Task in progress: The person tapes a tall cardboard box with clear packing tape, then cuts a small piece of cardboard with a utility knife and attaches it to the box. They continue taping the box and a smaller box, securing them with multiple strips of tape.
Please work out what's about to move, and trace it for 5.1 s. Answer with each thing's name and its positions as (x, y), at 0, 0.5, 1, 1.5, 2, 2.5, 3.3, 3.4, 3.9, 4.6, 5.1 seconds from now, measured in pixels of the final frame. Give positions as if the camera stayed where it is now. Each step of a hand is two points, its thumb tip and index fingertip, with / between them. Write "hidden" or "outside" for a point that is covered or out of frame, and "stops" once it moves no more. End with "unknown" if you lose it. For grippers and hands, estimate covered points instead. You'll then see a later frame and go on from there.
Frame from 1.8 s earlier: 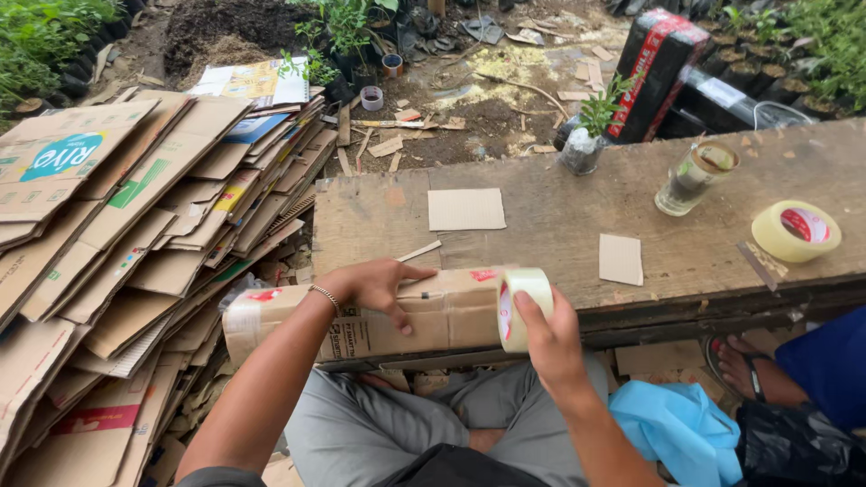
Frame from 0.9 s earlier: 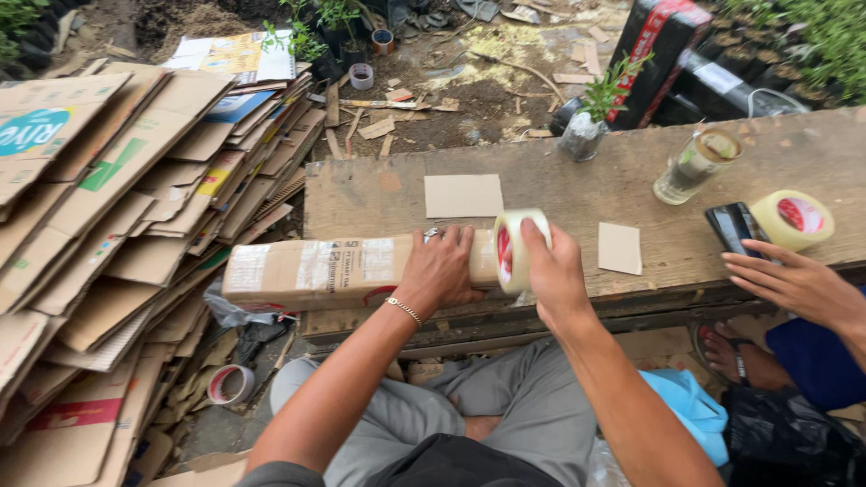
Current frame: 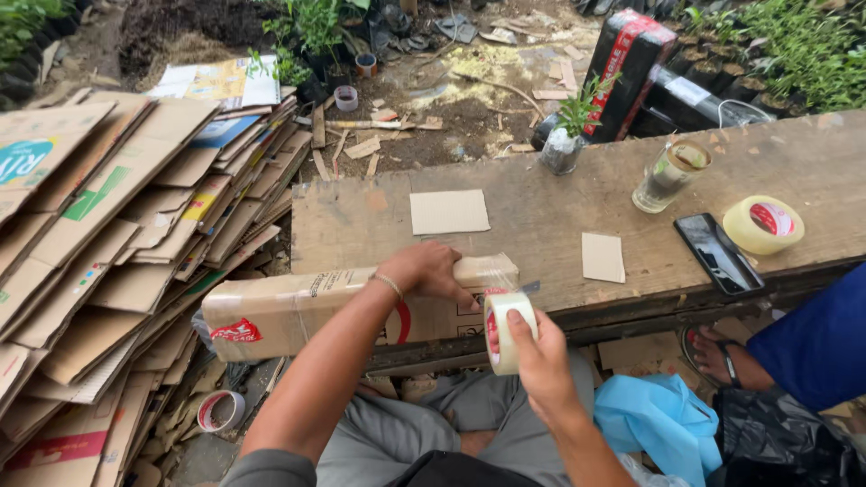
long cardboard box: (363, 308) (360, 298) (361, 279) (372, 280) (361, 291) (360, 281) (354, 290) (354, 304) (359, 285) (363, 281) (358, 297)
roll of clear packing tape: (509, 333) (500, 274) (506, 282) (503, 337) (510, 293) (510, 278) (505, 329) (514, 315) (503, 255) (509, 321) (511, 302)
left hand: (469, 313)/(450, 273) (469, 279)/(492, 251) (458, 309)/(457, 230) (463, 308)/(459, 224) (463, 291)/(502, 237) (473, 300)/(465, 229) (465, 313)/(459, 236) (466, 317)/(456, 261) (477, 326)/(456, 235) (478, 309)/(456, 224) (477, 290)/(501, 253)
right hand: (513, 310)/(499, 313) (500, 232)/(485, 252) (516, 254)/(496, 262) (508, 311)/(493, 317) (506, 268)/(497, 283) (511, 235)/(497, 257) (512, 294)/(497, 303) (514, 289)/(501, 296) (506, 218)/(492, 233) (514, 300)/(504, 305) (517, 268)/(500, 282)

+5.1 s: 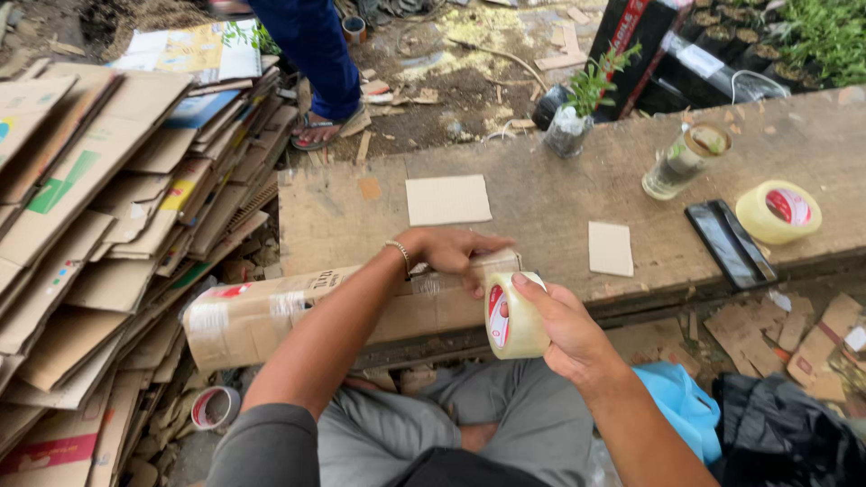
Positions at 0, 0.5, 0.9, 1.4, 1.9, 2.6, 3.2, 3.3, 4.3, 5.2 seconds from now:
long cardboard box: (352, 310) (356, 270) (353, 267) (358, 266) (355, 270) (355, 270) (355, 270) (355, 270) (355, 270) (358, 277)
roll of clear packing tape: (514, 315) (510, 246) (510, 299) (494, 339) (489, 349) (503, 366) (497, 362) (497, 360) (460, 409) (430, 442)
utility knife blade: (538, 301) (538, 301) (538, 301) (538, 301) (538, 301) (526, 297) (519, 318) (518, 315) hidden (529, 306)
left hand: (477, 299)/(502, 257) (473, 274)/(468, 200) (454, 271)/(458, 215) (462, 304)/(466, 220) (493, 325)/(473, 304) (498, 325)/(509, 320) (505, 337)/(507, 321) (506, 337)/(508, 321) (483, 391)/(495, 383) (447, 411)/(451, 397)
right hand: (521, 280)/(502, 293) (514, 213)/(495, 224) (525, 270)/(505, 279) (505, 320)/(492, 327) (532, 293)/(527, 272) (530, 300)/(537, 290) (541, 302)/(527, 296) (536, 303)/(519, 295) (469, 305)/(475, 240) (439, 285)/(456, 247)

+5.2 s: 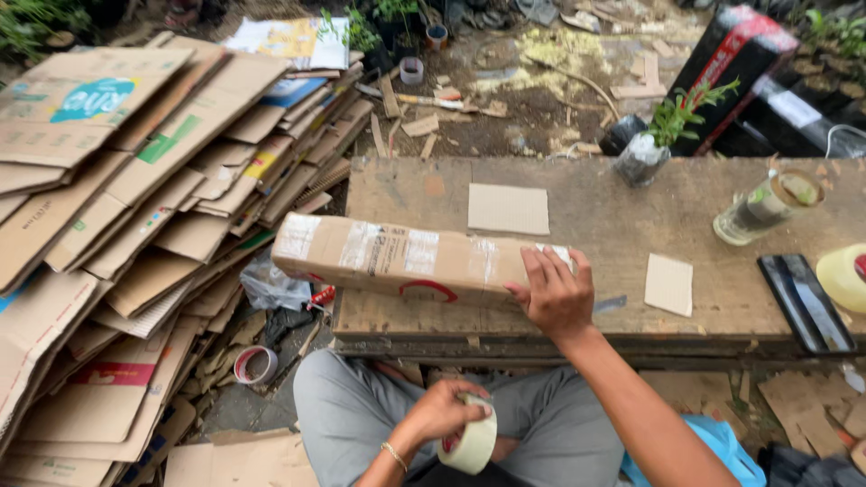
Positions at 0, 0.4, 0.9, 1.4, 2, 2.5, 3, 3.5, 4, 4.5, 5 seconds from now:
long cardboard box: (422, 264) (419, 263) (419, 263) (419, 263) (426, 271) (373, 343) (513, 432) (479, 457) (458, 432) (446, 436) (446, 436)
roll of clear packing tape: (467, 434) (504, 386) (619, 320) (603, 277) (615, 272) stops
utility knife blade: (610, 303) (610, 303) (610, 303) (610, 303) (610, 303) (610, 303) (610, 303) (610, 303) (610, 303) (582, 304) (556, 306)
rectangular cardboard piece: (507, 208) (507, 208) (507, 208) (507, 208) (507, 208) (507, 208) (507, 208) (507, 208) (507, 208) (525, 204) (535, 229)
left hand: (486, 409)/(490, 398) (508, 382)/(502, 360) (446, 332)/(437, 306) (351, 307)/(357, 301) (301, 341)/(307, 327) (378, 422)/(368, 349) (486, 486)/(473, 366) (444, 393)/(465, 348) (463, 182)/(464, 173) (506, 219)/(494, 162) (511, 236)/(500, 214)
right hand: (501, 284)/(523, 250) (510, 403)/(517, 395) (615, 354)/(635, 339) (569, 286)/(590, 261) (419, 315)/(415, 224) (465, 451)/(447, 337) (526, 408)/(505, 380) (499, 463)/(491, 418) (504, 414)/(487, 394) (596, 338)/(596, 302) (601, 329)/(600, 318)

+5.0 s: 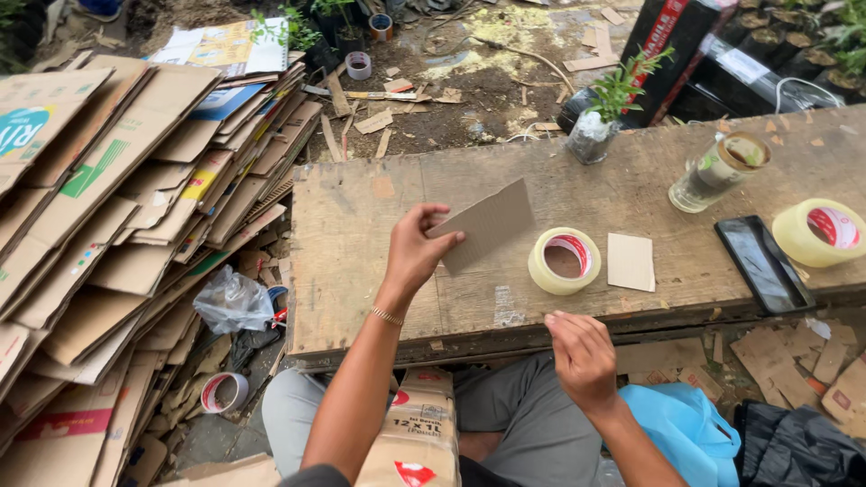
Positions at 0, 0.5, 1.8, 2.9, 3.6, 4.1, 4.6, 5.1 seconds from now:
utility knife blade: (503, 310) (484, 312) (538, 322) (491, 255) (490, 279) (493, 269) (493, 273) (489, 292)
rectangular cardboard piece: (483, 227) (388, 253) (484, 288) stops
left hand: (458, 237)/(446, 215) (359, 252)/(349, 246) (453, 295)/(448, 288) (451, 297)/(451, 289) (467, 289)/(469, 275) (457, 291)/(473, 284) (462, 288)/(474, 283) (464, 284)/(475, 274)
right hand: (554, 327)/(550, 317) (483, 300)/(494, 266) (532, 343)/(526, 362) (486, 284)/(495, 294) (484, 307)/(493, 313) (486, 298)/(494, 306) (488, 297)/(497, 303) (485, 314)/(494, 319)

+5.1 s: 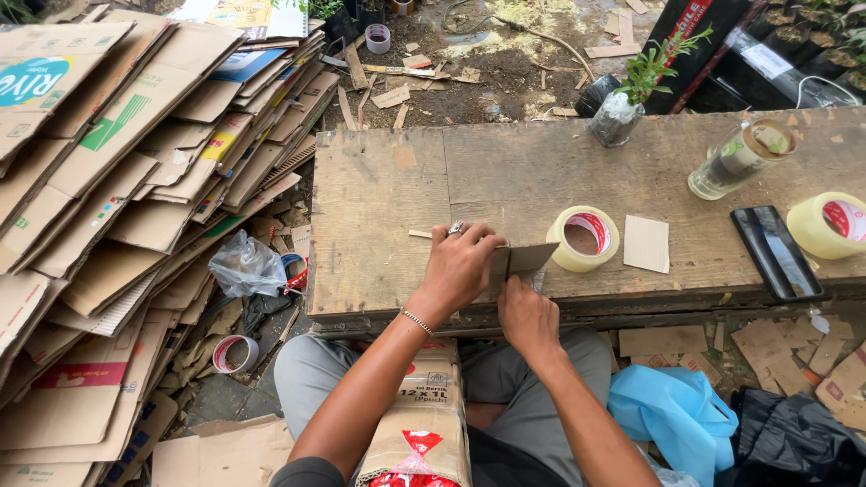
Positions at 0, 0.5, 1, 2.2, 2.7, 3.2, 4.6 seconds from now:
utility knife blade: (507, 266) (512, 262) (505, 231) (505, 236) (506, 265) (504, 258) (595, 318)
rectangular cardboard piece: (509, 261) (513, 258) (515, 251) (517, 251) (512, 247) (514, 244) (499, 327)
left hand: (488, 254)/(501, 245) (495, 258)/(510, 247) (497, 256)/(510, 245) (512, 242)/(511, 240) (509, 242)/(510, 232) (506, 248)/(506, 230) (502, 324)/(511, 298)
right hand: (503, 287)/(512, 293) (511, 282)/(519, 290) (504, 266)/(512, 269) (509, 271)/(515, 279) (506, 291)/(514, 301) (505, 273)/(513, 281) (612, 336)/(630, 361)

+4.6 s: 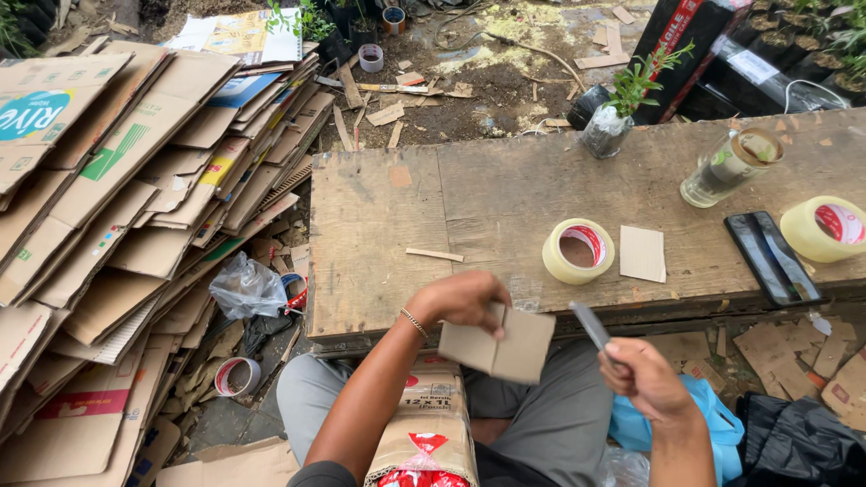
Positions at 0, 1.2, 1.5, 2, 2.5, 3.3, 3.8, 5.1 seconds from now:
utility knife blade: (593, 329) (575, 266) (554, 266) (534, 246) (532, 252) (528, 287) (528, 257) (528, 249)
rectangular cardboard piece: (497, 342) (504, 276) (503, 278) (503, 277) (502, 276) (513, 282) (514, 278) (515, 271)
left hand: (499, 339)/(507, 312) (494, 272)/(486, 262) (492, 276)/(485, 266) (493, 276)/(486, 267) (493, 276)/(486, 267) (504, 276)/(505, 276) (502, 281)/(507, 276) (507, 271)/(504, 272)
right hand: (611, 346)/(630, 371) (557, 285)/(550, 285) (547, 292)/(549, 300) (532, 275)/(539, 282) (530, 279)/(536, 287) (522, 308)/(530, 313) (526, 287)/(533, 295) (525, 282)/(531, 288)

